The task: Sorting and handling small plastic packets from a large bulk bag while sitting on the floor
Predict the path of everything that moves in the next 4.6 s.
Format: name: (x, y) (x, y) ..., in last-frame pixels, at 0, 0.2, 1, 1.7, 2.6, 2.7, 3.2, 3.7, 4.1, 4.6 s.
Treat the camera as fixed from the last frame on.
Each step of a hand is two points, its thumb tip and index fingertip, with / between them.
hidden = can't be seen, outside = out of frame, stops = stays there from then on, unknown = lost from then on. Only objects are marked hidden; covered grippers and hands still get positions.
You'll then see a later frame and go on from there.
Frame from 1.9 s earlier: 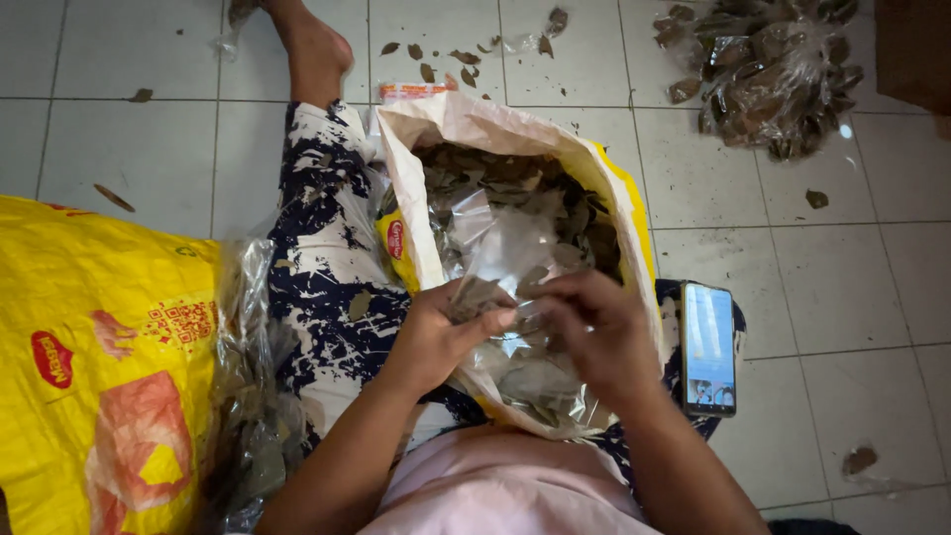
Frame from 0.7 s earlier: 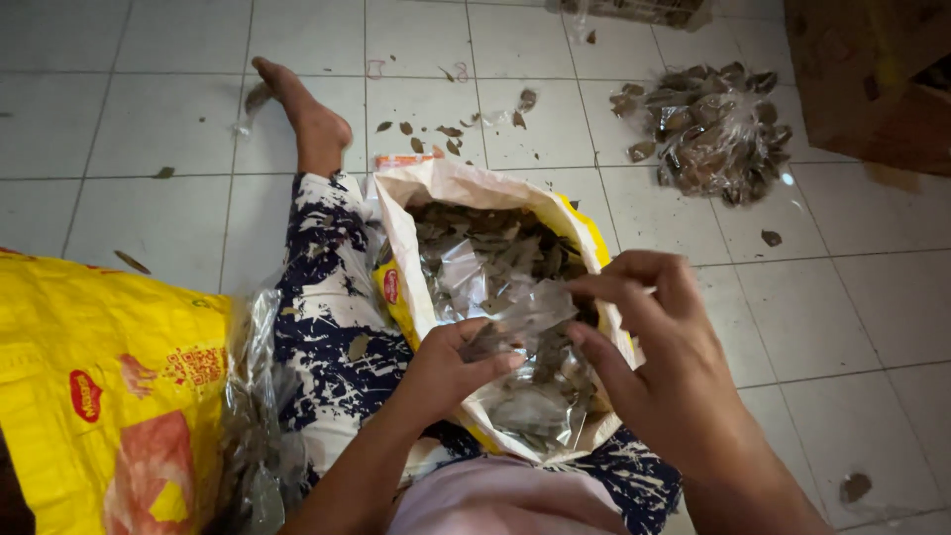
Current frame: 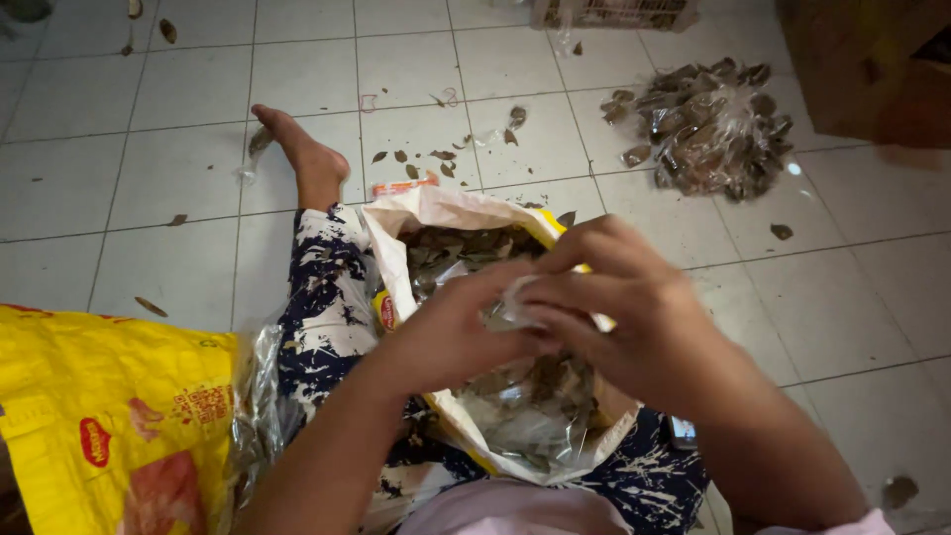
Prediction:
small clear plastic packet: (514, 305) (531, 322) (452, 337) (523, 371) (538, 379) (527, 384) (507, 355) (342, 314) (260, 358) (260, 358)
left hand: (539, 341)/(546, 286) (559, 316)/(560, 344) (490, 279)/(541, 287) (528, 388)/(534, 380) (539, 397)/(538, 379) (521, 380)/(522, 362) (496, 373)/(498, 355) (335, 359)/(327, 347) (407, 414)/(404, 388) (437, 382)/(456, 385)
right hand: (534, 312)/(521, 289) (544, 292)/(539, 281) (504, 343)/(503, 358) (562, 357)/(543, 359) (543, 378)/(538, 371) (531, 387)/(529, 384) (530, 325)/(536, 328) (529, 325)/(529, 294) (528, 355)/(532, 341) (504, 365)/(495, 356)

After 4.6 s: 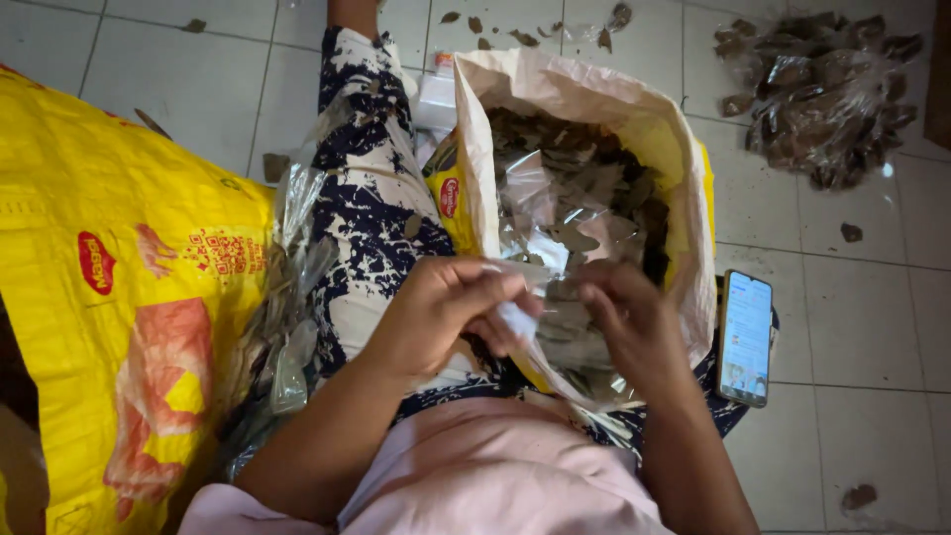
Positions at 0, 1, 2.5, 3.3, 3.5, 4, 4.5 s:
small clear plastic packet: (520, 300) (631, 342) (599, 331) (580, 462) (566, 367) (513, 315) (514, 309)
left hand: (518, 286)/(533, 296) (603, 281)/(620, 295) (591, 352)/(594, 345) (583, 458)/(618, 460) (575, 378)/(578, 369) (526, 311)/(528, 316) (526, 303)/(530, 309)
right hand: (579, 288)/(567, 276) (674, 321)/(674, 318) (592, 344)/(612, 331) (601, 345)/(596, 326) (575, 176)/(571, 157) (459, 144)/(458, 131) (472, 165)/(473, 167)

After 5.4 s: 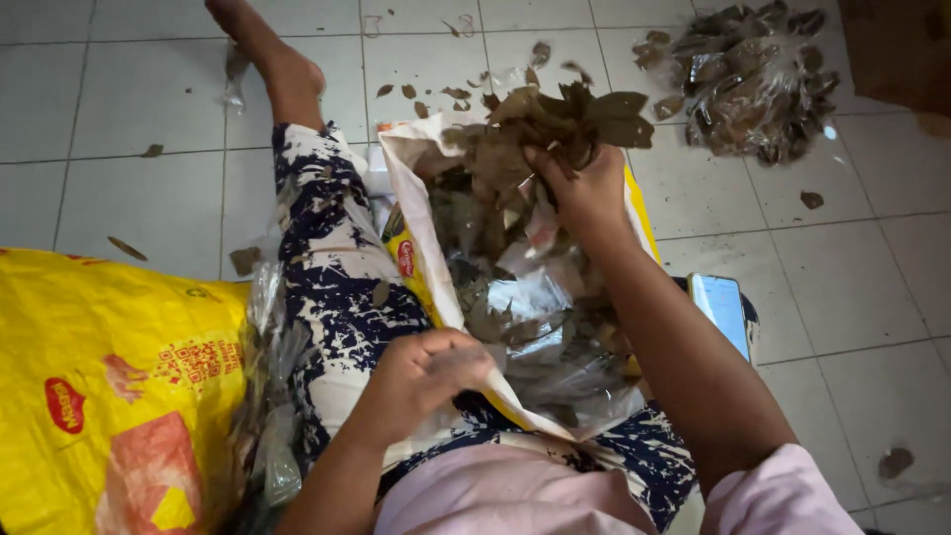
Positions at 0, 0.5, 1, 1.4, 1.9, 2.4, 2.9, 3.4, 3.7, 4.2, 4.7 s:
small clear plastic packet: (453, 364) (419, 351) (434, 328) (426, 334) (484, 257) (500, 277) (481, 282) (491, 295) (517, 315) (504, 314) (458, 279)
large handful of dried bay leaves: (562, 122) (479, 215) (479, 215) hidden hidden hidden hidden hidden hidden hidden hidden
small bunch of dried bay leaves: hidden hidden hidden hidden (531, 252) (540, 260) (525, 264) (562, 271) (591, 286) (513, 310) (459, 282)
left hand: (487, 367)/(493, 372) (466, 352)/(461, 336) (456, 335)/(462, 327) (457, 332)/(463, 321) (507, 265)/(502, 268) (525, 290)/(515, 293) (502, 282)/(497, 276) (521, 304)/(516, 290) (534, 327)/(531, 303) (536, 338)/(539, 309) (490, 299)/(489, 293)
right hand: (527, 151)/(537, 137) (470, 265)/(492, 230) (491, 210)/(492, 202) (473, 211)/(475, 205) (518, 271)/(525, 241) (529, 286)/(544, 280) (544, 285)/(548, 263) (554, 278)/(562, 273) (580, 296)/(592, 297) (531, 300)/(534, 289) (533, 272)/(521, 257)

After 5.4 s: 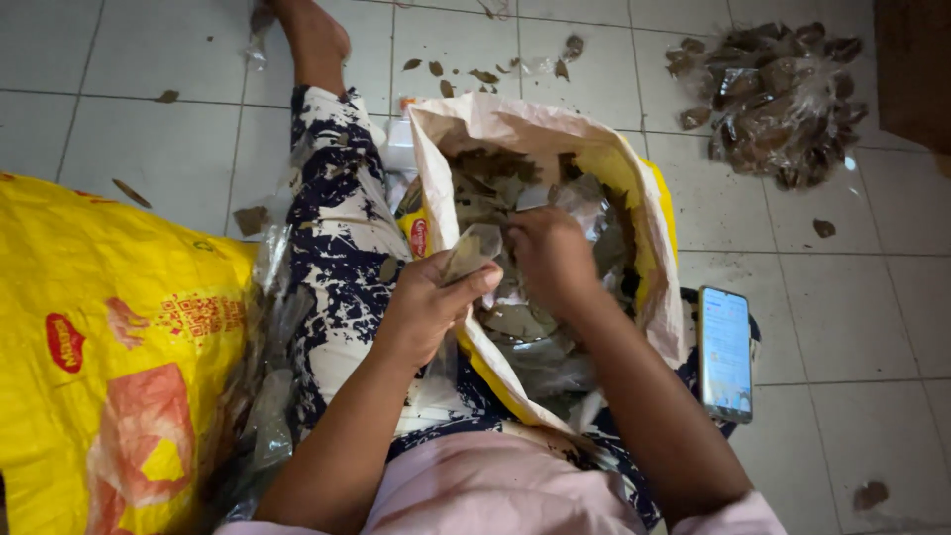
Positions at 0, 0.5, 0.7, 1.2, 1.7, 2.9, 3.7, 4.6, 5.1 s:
small clear plastic packet: (470, 256) (495, 265) (481, 255) (487, 259) (513, 297) (573, 268) (518, 295) (508, 278) (531, 306)
small bunch of dried bay leaves: (467, 260) (487, 270) (476, 259) (483, 263) (508, 299) hidden hidden hidden hidden
small bunch of dried bay leaves: hidden (543, 270) (567, 263) (579, 265) (570, 285) hidden hidden hidden hidden
left hand: (495, 273)/(494, 261) (518, 284)/(511, 273) (505, 270)/(492, 280) (515, 274)/(499, 282) (541, 322)/(544, 302) (531, 315)/(553, 314) (505, 237)/(557, 217) (348, 34)/outside (518, 320)/(520, 317)
right hand: (514, 236)/(515, 228) (558, 256)/(558, 238) (574, 241)/(578, 227) (587, 262)/(592, 235) (593, 270)/(601, 262) (635, 270)/(616, 239) (594, 262)/(592, 249) (554, 275)/(544, 273) (544, 305)/(537, 293)

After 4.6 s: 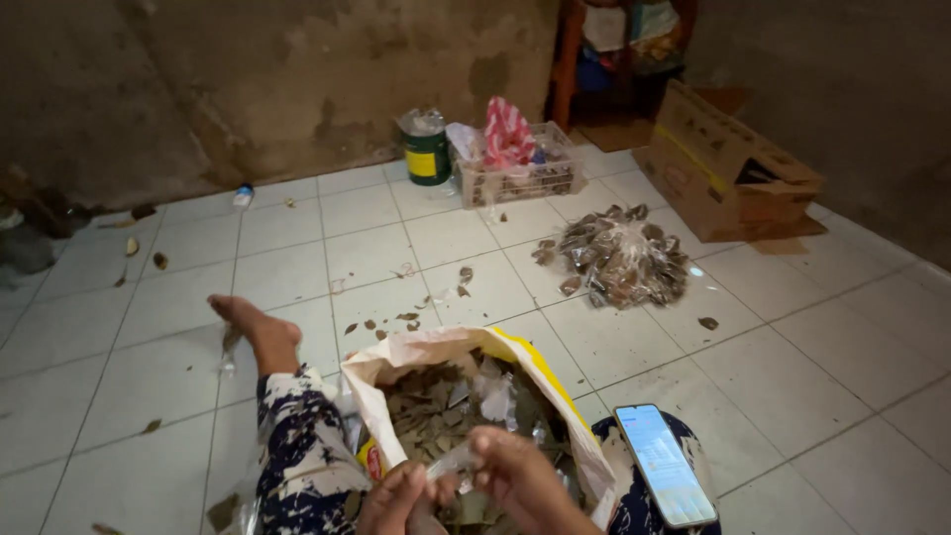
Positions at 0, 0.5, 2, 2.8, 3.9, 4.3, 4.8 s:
small clear plastic packet: (450, 465) (466, 480) (403, 421) (221, 507) outside stops
small clear plastic packet: hidden hidden hidden hidden (469, 425) (473, 442) (480, 467)
left hand: (294, 334)/(255, 316) (450, 492)/(455, 491) (401, 459)/(418, 451) (211, 514)/(174, 501) (425, 437)/(434, 449) (444, 472)/(444, 442) (485, 481)/(483, 497)
right hand: (476, 446)/(470, 447) (473, 473)/(467, 466) (477, 384)/(471, 377) (493, 397)/(508, 388) (507, 423)/(506, 432) (505, 420)/(504, 424) (488, 446)/(506, 478)

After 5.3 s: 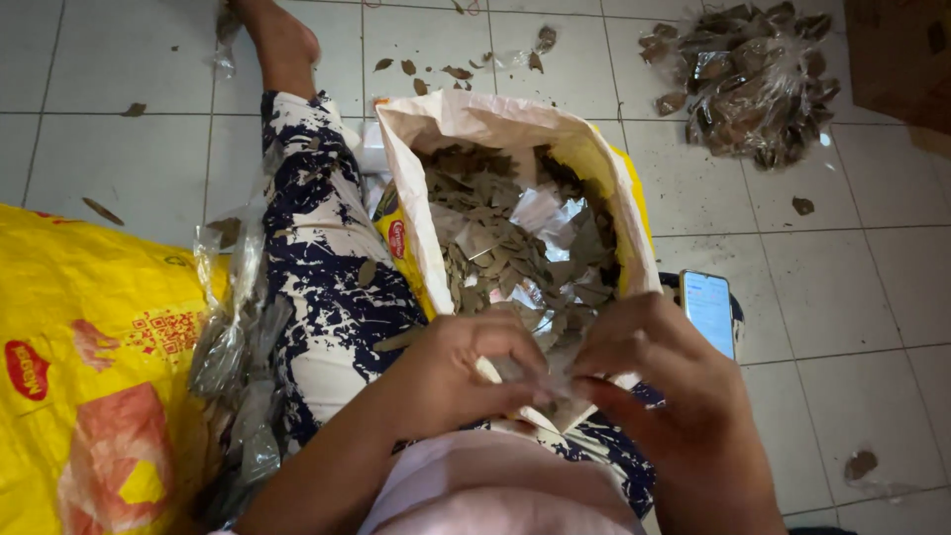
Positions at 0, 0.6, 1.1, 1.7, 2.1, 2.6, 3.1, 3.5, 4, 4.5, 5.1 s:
small clear plastic packet: (556, 383) (526, 500) (443, 313) (482, 287) (497, 313) (512, 324) (485, 314) (432, 289) (481, 292) (466, 281) (496, 345)
small bunch of dried bay leaves: hidden hidden hidden (541, 277) (597, 293) (531, 320) (481, 316) (428, 293) (473, 299) (458, 288) (485, 344)
small bunch of dried bay leaves: hidden hidden hidden hidden hidden hidden hidden hidden (535, 293) (521, 362) (552, 342)
left hand: (544, 399)/(544, 391) (530, 505)/(561, 505) (482, 338)/(479, 321) (516, 301)/(509, 281) (521, 328)/(516, 306) (527, 345)/(527, 318) (513, 341)/(515, 328) (463, 310)/(467, 299) (516, 320)/(508, 296) (497, 298)/(493, 288) (524, 370)/(523, 351)
right hand: (574, 403)/(582, 372) (567, 334)/(563, 333) (507, 262)/(499, 250) (533, 289)/(542, 272) (589, 303)/(602, 289) (547, 325)/(552, 291) (574, 295)/(574, 267) (484, 303)/(467, 292) (537, 299)/(539, 289) (520, 364)/(518, 363) (585, 340)/(582, 339)

